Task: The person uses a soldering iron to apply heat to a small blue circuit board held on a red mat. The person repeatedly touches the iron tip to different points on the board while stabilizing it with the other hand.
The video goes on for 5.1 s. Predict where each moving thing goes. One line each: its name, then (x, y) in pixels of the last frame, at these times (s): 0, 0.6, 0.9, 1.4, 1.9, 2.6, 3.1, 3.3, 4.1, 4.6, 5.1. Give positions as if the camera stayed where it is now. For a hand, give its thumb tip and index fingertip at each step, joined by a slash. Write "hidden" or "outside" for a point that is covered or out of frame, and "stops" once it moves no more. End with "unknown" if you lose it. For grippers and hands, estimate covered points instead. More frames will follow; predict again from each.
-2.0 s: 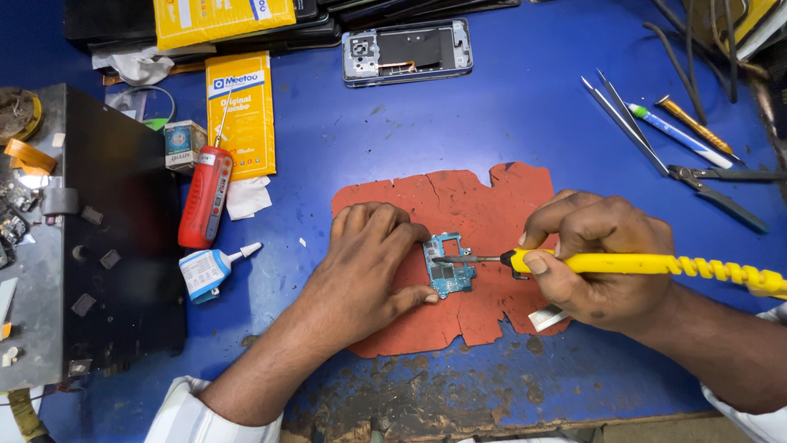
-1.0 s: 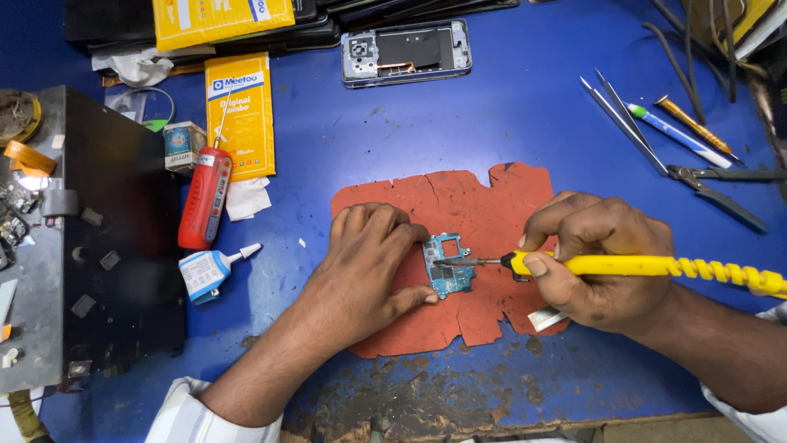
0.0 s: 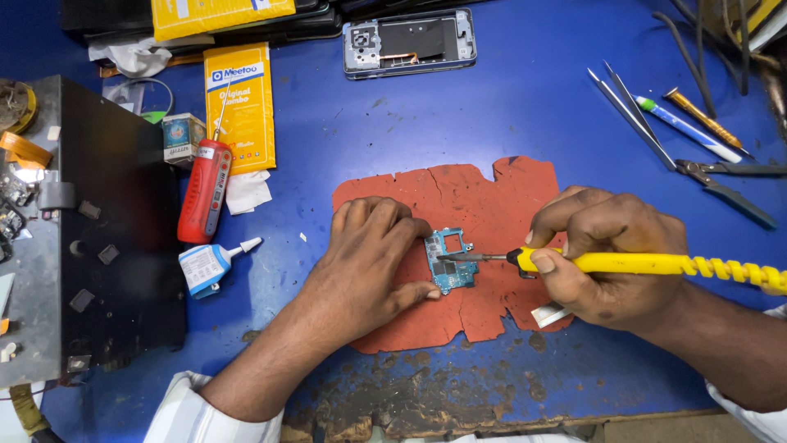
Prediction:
yellow soldering iron: (590, 262) (587, 262) (584, 262) (585, 255) (589, 255) (587, 254) (584, 253) stops
right hand: (537, 246)/(576, 239) (533, 247)/(571, 239) (531, 248)/(569, 239) (534, 241)/(572, 233) (539, 238)/(575, 230) (537, 238)/(577, 231) (532, 237)/(572, 228) (533, 237)/(572, 230) (526, 243)/(564, 228) stops

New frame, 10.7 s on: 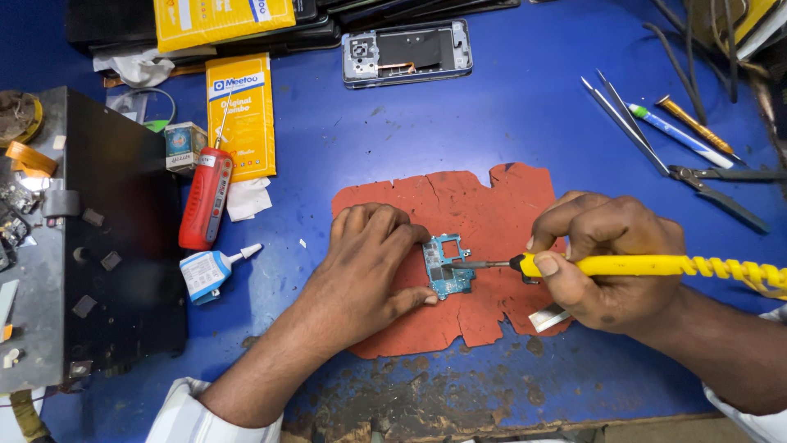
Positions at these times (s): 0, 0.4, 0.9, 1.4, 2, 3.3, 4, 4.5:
yellow soldering iron: (594, 265) (598, 266) (598, 264) (596, 264) (599, 264) (596, 264) (606, 266) (609, 269)
right hand: (541, 247)/(578, 242) (546, 248)/(582, 241) (551, 247)/(584, 241) (544, 247)/(580, 241) (547, 246)/(583, 239) (545, 247)/(582, 239) (556, 247)/(590, 242) (559, 252)/(597, 250)

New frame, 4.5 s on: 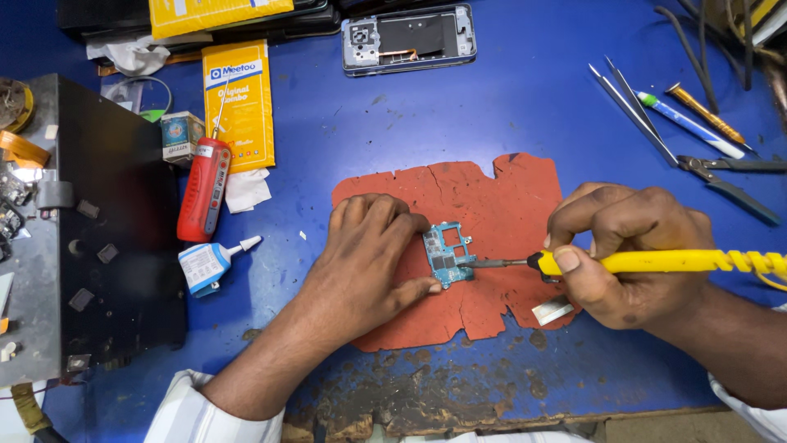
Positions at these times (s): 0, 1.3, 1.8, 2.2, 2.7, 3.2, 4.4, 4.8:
yellow soldering iron: (616, 262) (603, 263) (601, 264) (602, 265) (604, 266) (605, 267) (596, 268) (598, 267)
left hand: (436, 295)/(424, 227) (430, 283)/(413, 214) stops
right hand: (565, 244)/(604, 243) (550, 247)/(587, 241) (548, 248)/(585, 242) (548, 249)/(585, 244) (550, 250)/(587, 242) (551, 249)/(587, 242) (544, 254)/(581, 245) (545, 255)/(580, 246)

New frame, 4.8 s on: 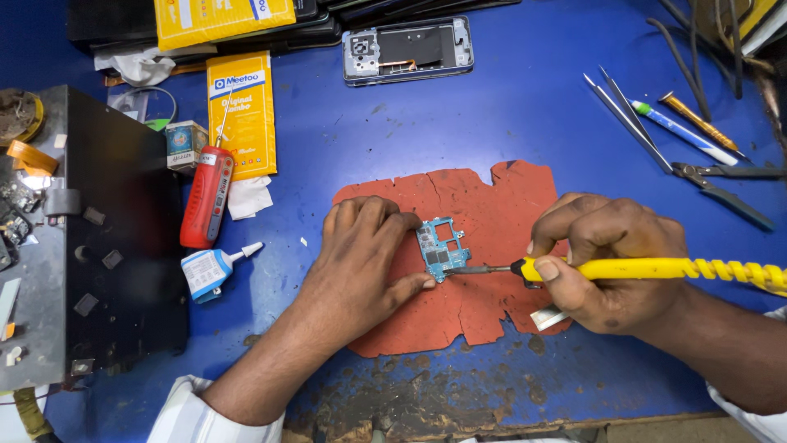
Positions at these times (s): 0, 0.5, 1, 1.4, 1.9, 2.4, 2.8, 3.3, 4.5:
right hand: (543, 257)/(577, 247) (544, 249)/(581, 240) (545, 250)/(581, 245) (545, 250)/(582, 241) (541, 251)/(578, 242) (537, 246)/(575, 239) (533, 249)/(569, 239) (526, 256)/(563, 242) (523, 261)/(561, 248)

